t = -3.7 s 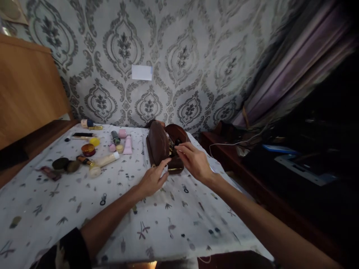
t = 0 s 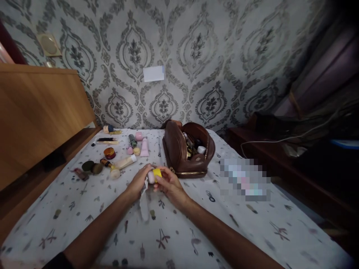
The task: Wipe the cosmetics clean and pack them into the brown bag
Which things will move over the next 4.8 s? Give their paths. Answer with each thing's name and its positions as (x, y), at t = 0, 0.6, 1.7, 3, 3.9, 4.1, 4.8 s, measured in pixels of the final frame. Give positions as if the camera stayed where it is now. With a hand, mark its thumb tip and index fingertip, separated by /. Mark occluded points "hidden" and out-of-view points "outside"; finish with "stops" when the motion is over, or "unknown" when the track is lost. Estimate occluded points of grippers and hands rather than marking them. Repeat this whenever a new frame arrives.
white wipe: (144, 200) (149, 193) (150, 175) (145, 181) (144, 182) (150, 181) (153, 184)
left hand: (151, 163)/(156, 169) (155, 169)/(157, 174) (150, 171)/(152, 162) (150, 167)/(148, 174) (146, 164)/(151, 166) (156, 174)/(148, 156) (157, 179)/(158, 177)
right hand: (156, 178)/(157, 171) (153, 181)/(157, 171) (156, 176)/(157, 173) (150, 189)/(154, 175) (147, 191)/(151, 173) (153, 181)/(159, 175) (155, 179)/(153, 183)

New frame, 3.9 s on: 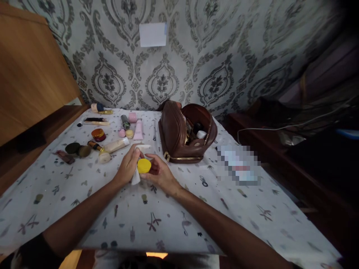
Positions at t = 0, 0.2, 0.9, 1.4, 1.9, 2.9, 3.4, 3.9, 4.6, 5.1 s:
small jar with yellow lid: (144, 166) (147, 161) hidden hidden (142, 171) (144, 170) (140, 170) (141, 174) (150, 159) (152, 162)
white wipe: (137, 167) (143, 167) (146, 170) (144, 166) (141, 164) (143, 180) (139, 175) (138, 178) (145, 160) (145, 166)
left hand: (139, 148)/(144, 150) (150, 160)/(142, 139) (151, 164)/(152, 162) (149, 160)/(144, 165) (141, 151)/(139, 164) (146, 160)/(145, 163) (136, 151)/(144, 163) (133, 150)/(144, 168) (152, 163)/(148, 145) (151, 166)/(152, 153)
right hand: (140, 177)/(144, 158) (146, 167)/(153, 160) (149, 165)/(146, 168) (140, 184)/(146, 168) (140, 185)/(144, 168) (145, 178)/(145, 167) (145, 169)/(143, 169) (144, 170)/(140, 171) (151, 161)/(149, 154) (153, 159)/(149, 161)

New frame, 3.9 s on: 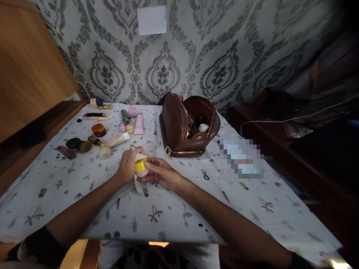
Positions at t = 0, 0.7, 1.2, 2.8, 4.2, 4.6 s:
small jar with yellow lid: (141, 167) (150, 153) (152, 156) hidden hidden hidden
white wipe: (139, 172) (145, 154) (146, 160) (149, 164) stops
left hand: (133, 144)/(145, 161) (152, 157)/(149, 139) (152, 160)/(152, 147) (154, 163)/(157, 159) stops
right hand: (144, 163)/(141, 165) (151, 155)/(149, 148) (153, 153)/(150, 155) (190, 142)/(182, 131) (193, 132)/(188, 132) (205, 128)/(200, 132)

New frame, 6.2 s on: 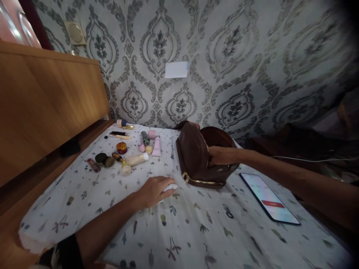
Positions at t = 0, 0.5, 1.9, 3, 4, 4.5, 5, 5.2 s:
green jar with dark lid: (101, 158) (101, 158) (103, 157) (177, 187) (174, 181) (179, 179) (168, 178) (169, 179)
white wipe: (170, 188) (170, 187) hidden (174, 176) (166, 174) (169, 178) (163, 172) (165, 173)
left hand: (177, 191)/(176, 186) (176, 191)/(175, 185) (102, 161)/(103, 153) (180, 178)/(179, 168) (169, 178)/(169, 173) (174, 193)/(174, 168) (169, 182)/(167, 165) (168, 180)/(169, 167)

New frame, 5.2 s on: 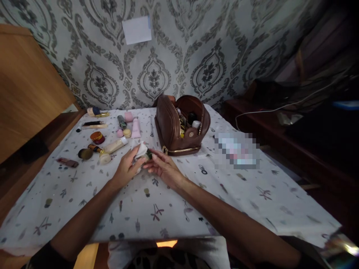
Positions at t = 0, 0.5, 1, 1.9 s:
green jar with dark lid: (146, 156) (144, 162) (147, 155) (161, 146)
white wipe: (141, 152) (144, 152) (141, 151) (145, 158)
left hand: (144, 157)/(145, 145) (149, 165)/(145, 145) (148, 161)/(143, 148) (141, 156)/(147, 156)
right hand: (151, 155)/(148, 149) (149, 156)/(151, 159) (149, 158)/(153, 152) (168, 142)/(169, 144)

